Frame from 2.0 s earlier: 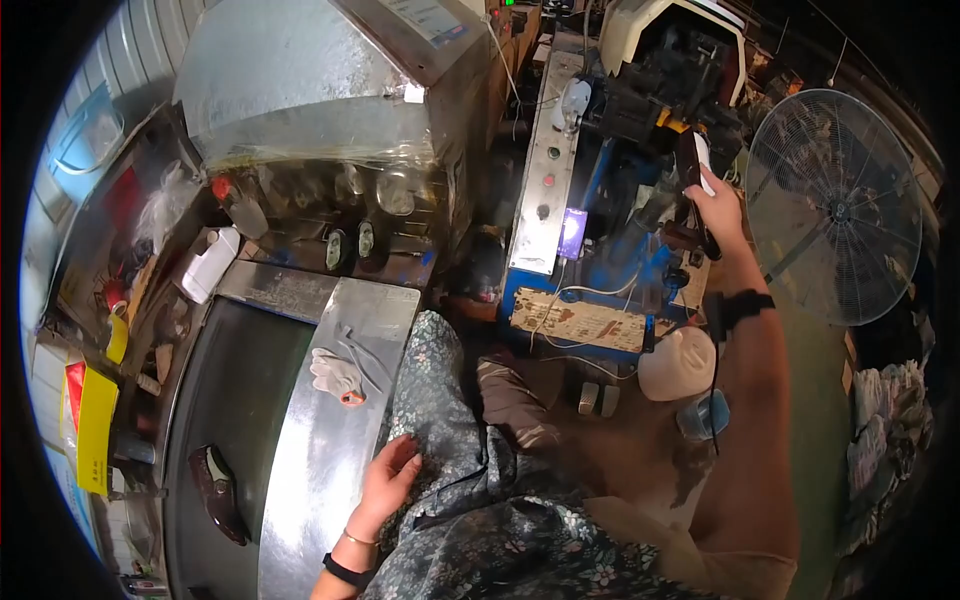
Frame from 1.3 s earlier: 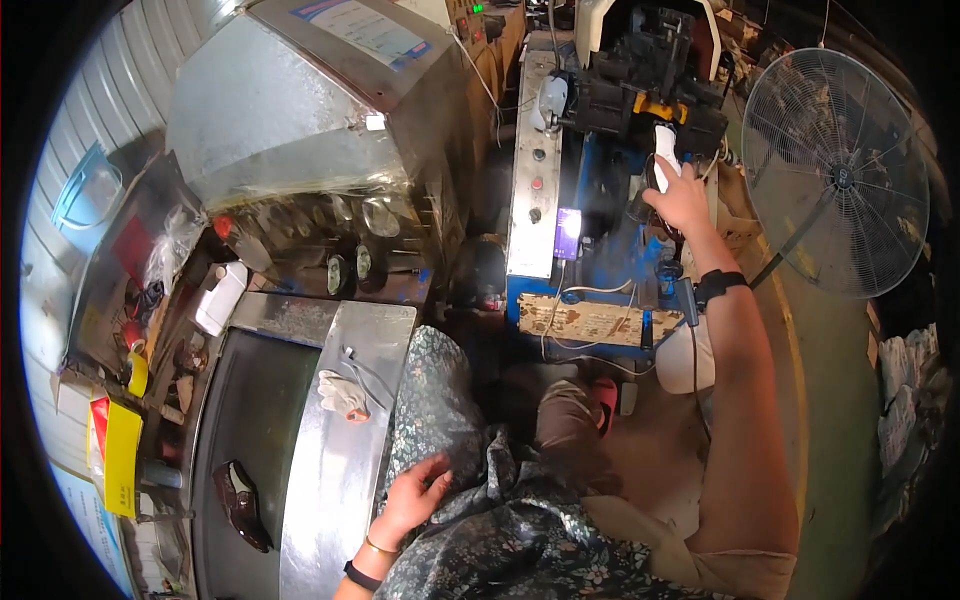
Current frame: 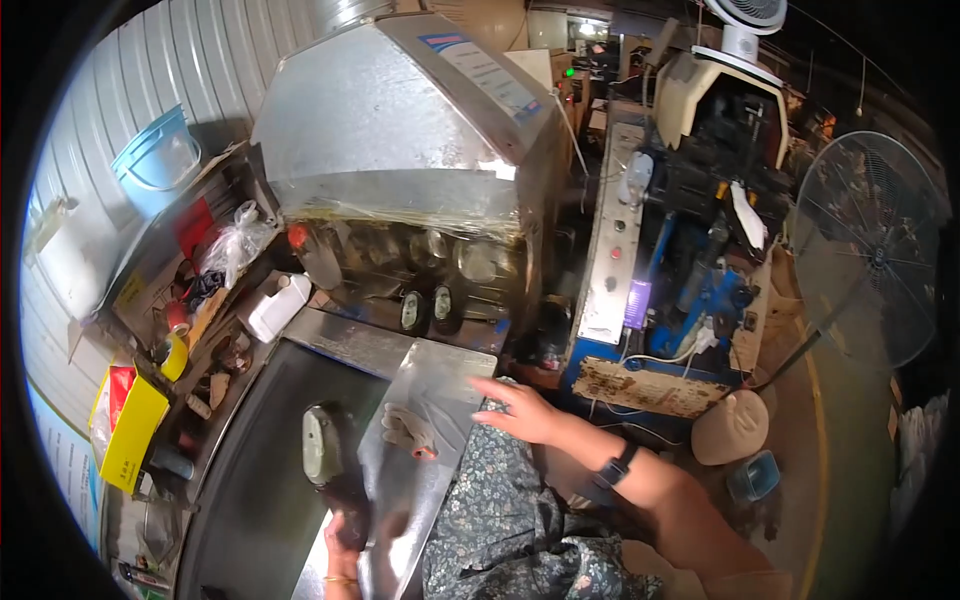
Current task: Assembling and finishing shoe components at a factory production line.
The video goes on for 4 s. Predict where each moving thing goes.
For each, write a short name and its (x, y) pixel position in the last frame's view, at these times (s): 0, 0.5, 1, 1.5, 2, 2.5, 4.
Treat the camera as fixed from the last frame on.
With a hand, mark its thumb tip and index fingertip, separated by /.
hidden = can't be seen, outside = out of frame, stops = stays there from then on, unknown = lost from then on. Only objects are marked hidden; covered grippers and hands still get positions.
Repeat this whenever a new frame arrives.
dark brown leather shoe with white insole: (333, 468) (540, 518) (537, 501) (521, 489) (511, 497) (503, 490) (544, 518)
left hand: (335, 512)/(345, 501) (489, 429)/(511, 437) (525, 466)/(484, 430) (499, 451)/(485, 424) (499, 462)/(485, 444) (461, 447)/(476, 449) (560, 519)/(554, 496)
right hand: (477, 418)/(471, 382) (500, 480)/(502, 452) (502, 457)/(492, 439) (534, 473)/(527, 472) (510, 474)/(523, 477) (511, 480)/(502, 462) (490, 455)/(492, 444)

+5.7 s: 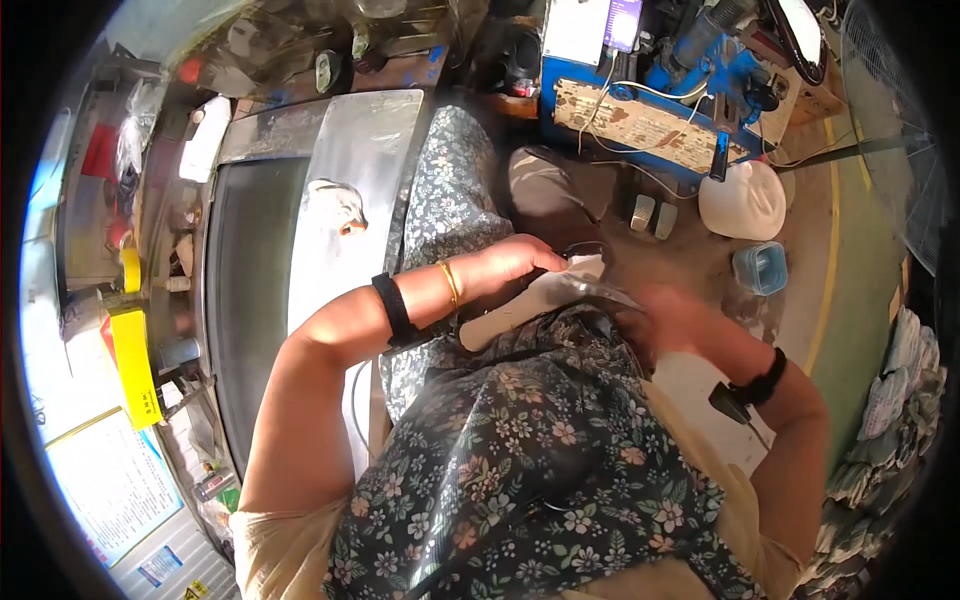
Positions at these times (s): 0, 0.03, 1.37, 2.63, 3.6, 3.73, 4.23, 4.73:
dark brown leather shoe with white insole: (798, 33) (798, 33) (798, 33) (798, 33) outside outside (407, 229) (474, 255)
dark brown leather shoe with white insole: (533, 304) (533, 304) (500, 279) (465, 256) (325, 283) (320, 289) stops
metal lasting pliers: (597, 291) (618, 301) (352, 213) stops
left hand: (565, 261)/(566, 270) (566, 264)/(564, 270) (460, 331)/(451, 276) (436, 213)/(431, 241) (384, 340)/(359, 311) (398, 306)/(386, 287) (355, 183)/(391, 165) (429, 221)/(457, 214)
right hand: (621, 312)/(636, 305) (625, 313)/(642, 309) (524, 223)/(549, 231) (436, 151)/(425, 177) (772, 13)/outside (775, 20)/outside (445, 315)/(411, 233) (477, 247)/(458, 202)

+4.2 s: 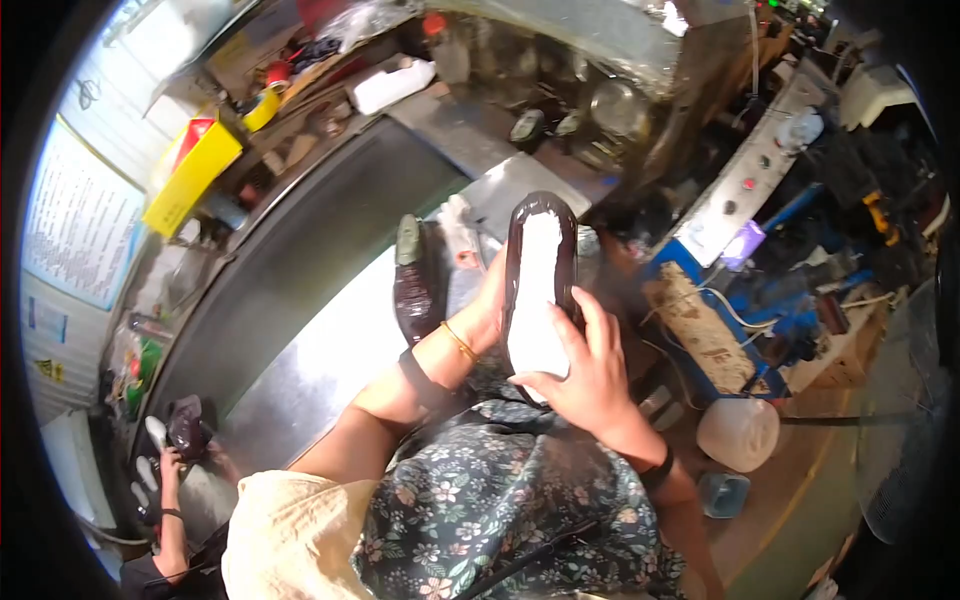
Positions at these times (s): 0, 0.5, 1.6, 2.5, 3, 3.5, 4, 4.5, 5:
dark brown leather shoe with white insole: (540, 292) (553, 344) (591, 148) stops
dark brown leather shoe with white insole: (414, 282) (414, 282) (706, 216) (865, 267) (857, 238) (867, 236) (876, 235) (876, 235) (891, 232)
left hand: (523, 232)/(559, 242) (558, 298)/(568, 308) (516, 339)/(522, 291) (508, 365)/(512, 347) (474, 337)/(474, 320) (315, 354)/(303, 348) (544, 351)/(554, 329) unknown
right hand: (533, 369)/(564, 298) (584, 339)/(581, 300) (708, 301)/(736, 243) (826, 280)/(851, 257) (836, 248)/(852, 234) unknown

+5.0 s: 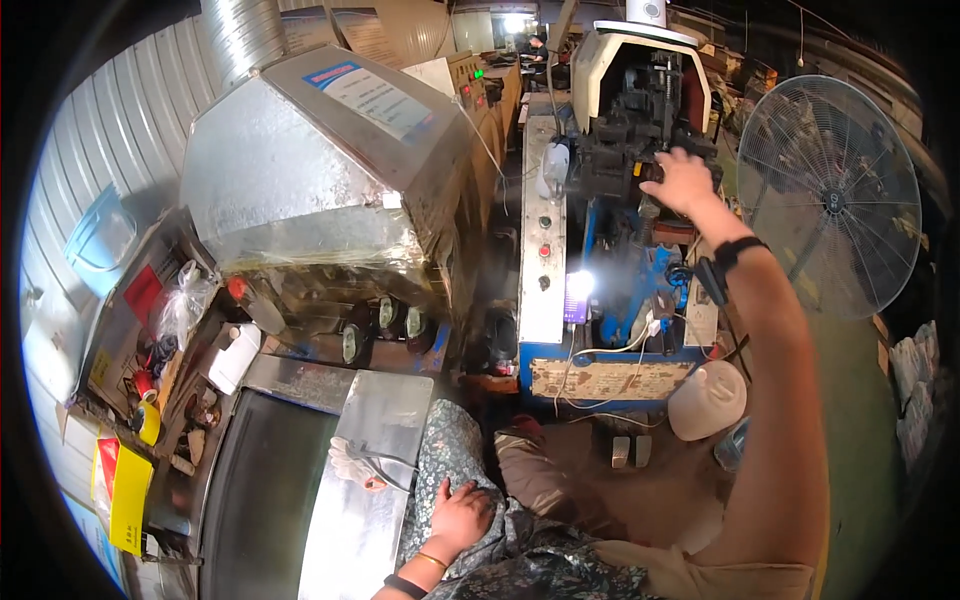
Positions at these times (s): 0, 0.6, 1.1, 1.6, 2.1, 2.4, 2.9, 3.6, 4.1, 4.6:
dark brown leather shoe with white insole: (678, 174) (673, 183) (671, 197) (572, 319) (450, 503) (468, 508) (549, 480) (333, 336) (326, 331) (326, 331)
left hand: (491, 512)/(487, 500) (490, 512)/(486, 501) (490, 508)/(488, 495) (466, 459)/(453, 430) (386, 468)/(406, 445) (423, 475)/(420, 453) (506, 512)/(497, 459) (388, 480)/(369, 454) (383, 481)/(364, 457) (377, 480)/(360, 461)
right hand: (648, 192)/(659, 170) (659, 196)/(673, 168) (662, 231)/(681, 197) (571, 399)/(600, 348) (438, 458)/(417, 446) (435, 475)/(424, 463) (549, 465)/(538, 450) (317, 348)/(320, 334) (465, 505)/(457, 497) (497, 521)/(489, 515)

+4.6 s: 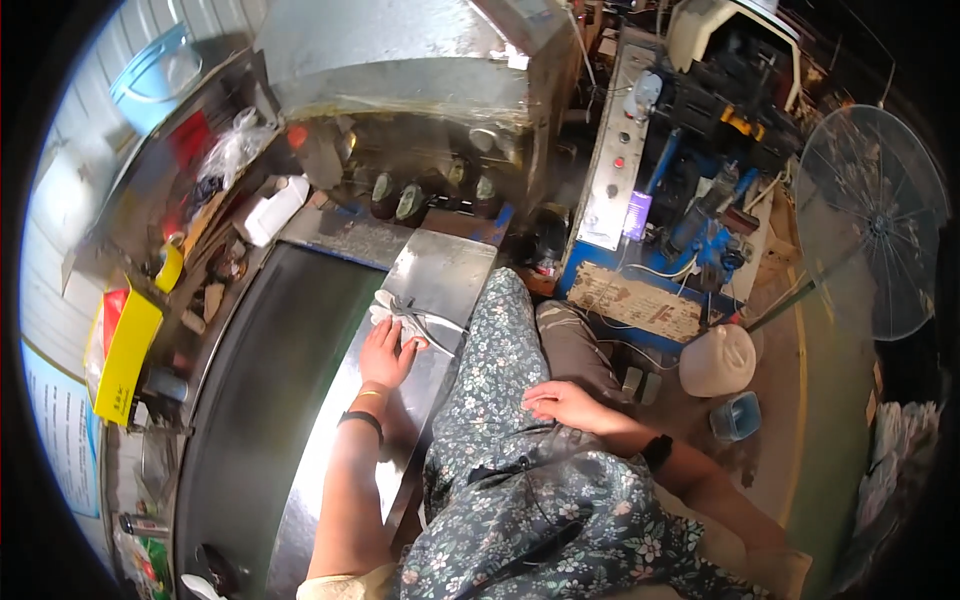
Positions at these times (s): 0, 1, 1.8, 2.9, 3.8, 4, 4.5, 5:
white work glove with orange cuff: (396, 316) (372, 316) (463, 316) (561, 249) (503, 310) (493, 317) (492, 296) (493, 331)
left hand: (412, 345)/(397, 323) (324, 320)/(329, 297) (457, 316)/(451, 312) (545, 282)/(539, 266) (519, 312)/(520, 306) (518, 312)/(521, 305) (521, 319)/(517, 313) (513, 323)/(515, 314)
right hand: (533, 404)/(524, 398) (561, 287)/(551, 282) (483, 310)/(475, 302) (561, 227)/(548, 237) (518, 312)/(506, 316) (503, 316)/(491, 310) (507, 305)/(498, 304) (495, 307)/(484, 306)

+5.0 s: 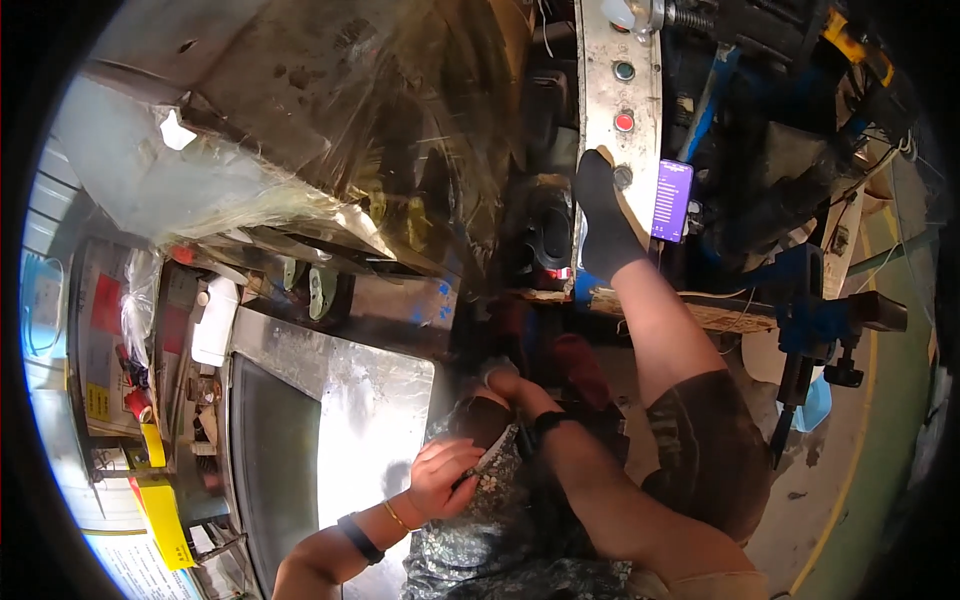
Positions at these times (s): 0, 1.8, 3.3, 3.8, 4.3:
white work glove with orange cuff: (498, 371) (513, 280) (675, 349) (646, 263) (655, 252)
left hand: (475, 478)/(477, 463) (462, 473)/(464, 460) (464, 475)/(464, 457) (484, 470)/(485, 454) (537, 468)/(542, 445)
right hand: (494, 340)/(482, 337) (504, 310)/(479, 285) (667, 388)/(687, 370) (623, 335)/(626, 322) (624, 252)/(640, 241)

